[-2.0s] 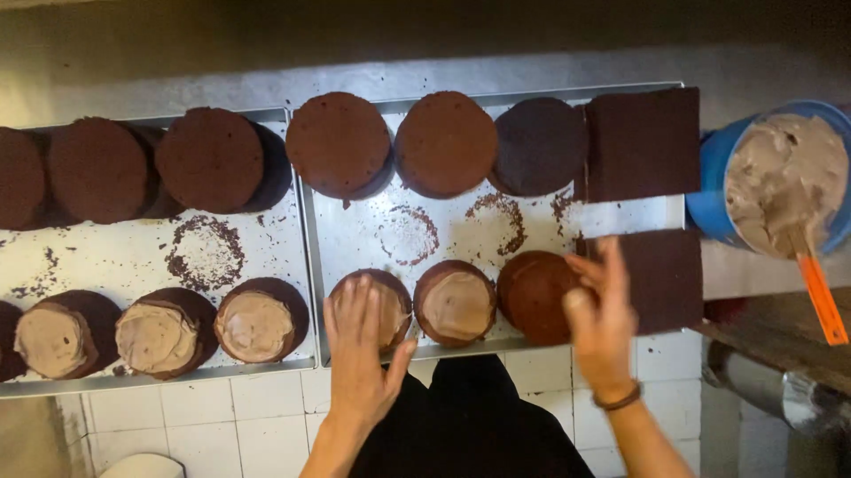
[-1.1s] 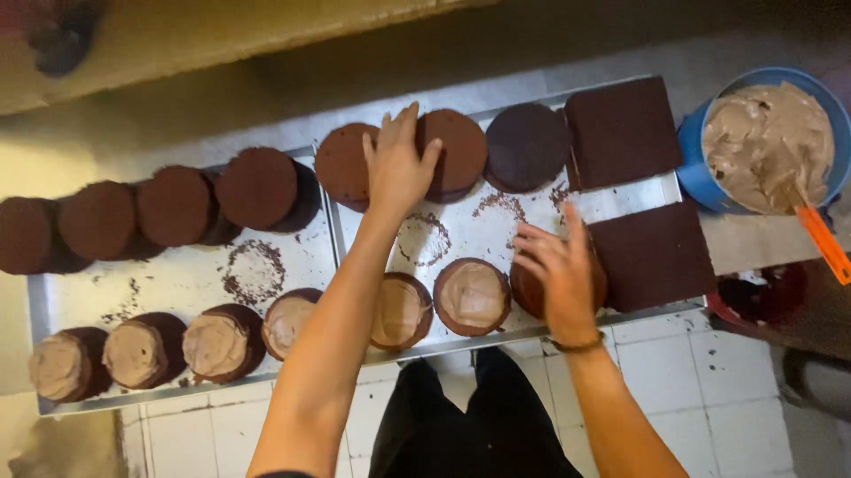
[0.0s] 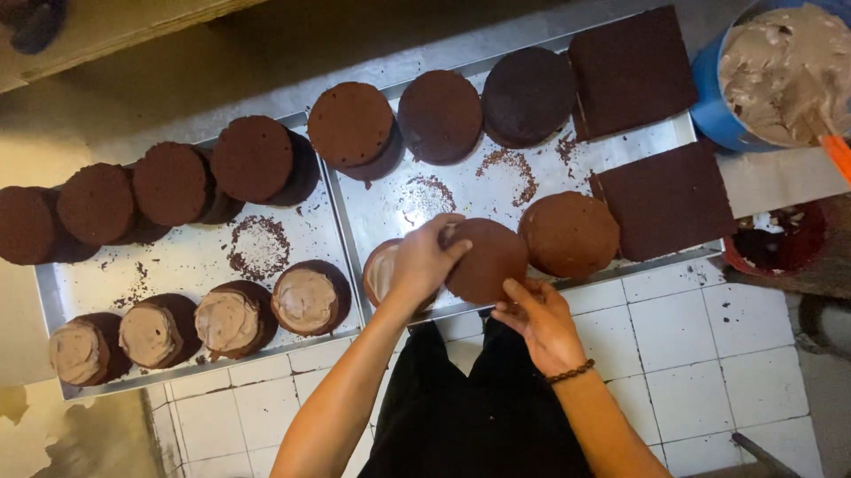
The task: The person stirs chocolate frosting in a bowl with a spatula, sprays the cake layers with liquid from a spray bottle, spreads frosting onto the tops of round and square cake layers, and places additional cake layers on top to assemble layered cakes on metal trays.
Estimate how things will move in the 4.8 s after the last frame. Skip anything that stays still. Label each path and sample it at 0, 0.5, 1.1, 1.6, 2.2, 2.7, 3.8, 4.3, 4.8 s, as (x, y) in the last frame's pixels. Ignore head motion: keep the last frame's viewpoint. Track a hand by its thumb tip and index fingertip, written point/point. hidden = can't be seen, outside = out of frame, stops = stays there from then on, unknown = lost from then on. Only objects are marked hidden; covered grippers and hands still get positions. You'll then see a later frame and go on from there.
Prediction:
round brown chocolate cake layer: (350, 123) (350, 123) (350, 123) (350, 123) (350, 123) (350, 123) (350, 123) (358, 128) (390, 283)
left hand: (471, 249)/(460, 224) (384, 243)/(374, 222) (380, 266)/(373, 242) (480, 321)/(485, 279) (512, 325)/(516, 272) (506, 330)/(498, 272) (306, 261)/(287, 238) (349, 122)/(323, 94) (362, 279)/(354, 245)
right hand: (513, 288)/(513, 281) (436, 309)/(447, 251) (447, 303)/(456, 243) (567, 288)/(562, 255) (552, 325)/(545, 294) (547, 315)/(546, 277) (442, 251)/(424, 245) (393, 171)/(396, 154) (406, 305)/(406, 299)

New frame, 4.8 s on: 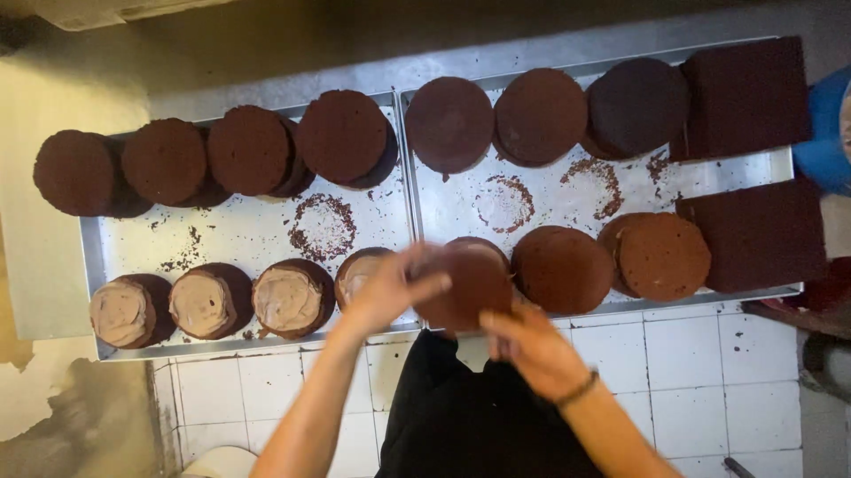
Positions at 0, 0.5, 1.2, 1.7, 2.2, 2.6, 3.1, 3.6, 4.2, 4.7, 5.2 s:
round dark chocolate cake layer: (343, 135) (343, 135) (343, 135) (343, 135) (343, 135) (343, 135) (343, 135) (343, 135) (343, 135) (355, 150) (370, 351)
left hand: (447, 281)/(436, 243) (455, 269)/(446, 243) (385, 320)/(378, 293) (480, 358)/(479, 312) (474, 339)/(453, 293) (446, 361)/(411, 322) (450, 360)/(431, 328) (428, 352)/(395, 319) (287, 190)/(262, 156) (345, 148)/(325, 111) (347, 348)/(352, 315)
right hand: (487, 312)/(482, 305) (507, 325)/(504, 325) (431, 341)/(442, 282) (545, 290)/(542, 235) (542, 310)/(533, 258) (535, 296)/(516, 289) (501, 326)/(500, 269) (481, 340)/(477, 276) (555, 241)/(594, 195) (413, 289)/(448, 253) (377, 368)/(377, 361)

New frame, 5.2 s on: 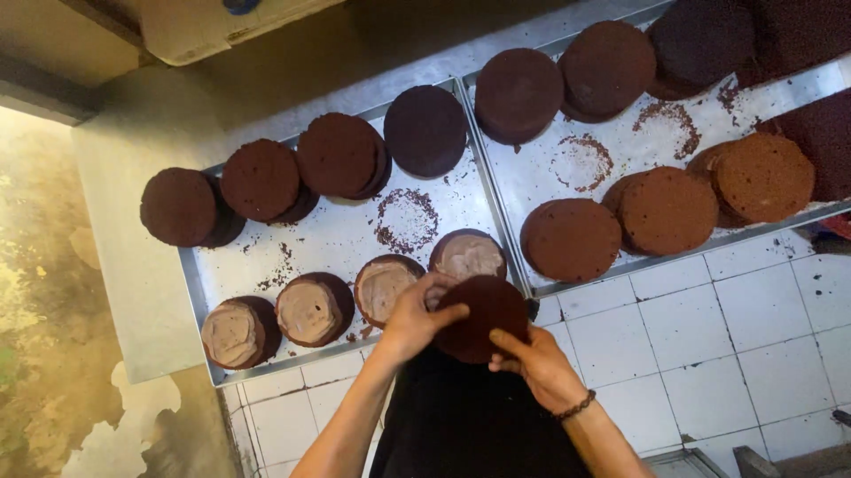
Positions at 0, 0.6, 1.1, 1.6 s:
round dark chocolate cake layer: (481, 319) (468, 265) stops
left hand: (470, 310)/(461, 282) (400, 253)/(384, 229) (348, 284)/(336, 262) (460, 335)/(450, 288)
right hand: (495, 331)/(490, 327) (467, 319)/(480, 283) (430, 329)/(434, 270) (461, 297)/(463, 244)

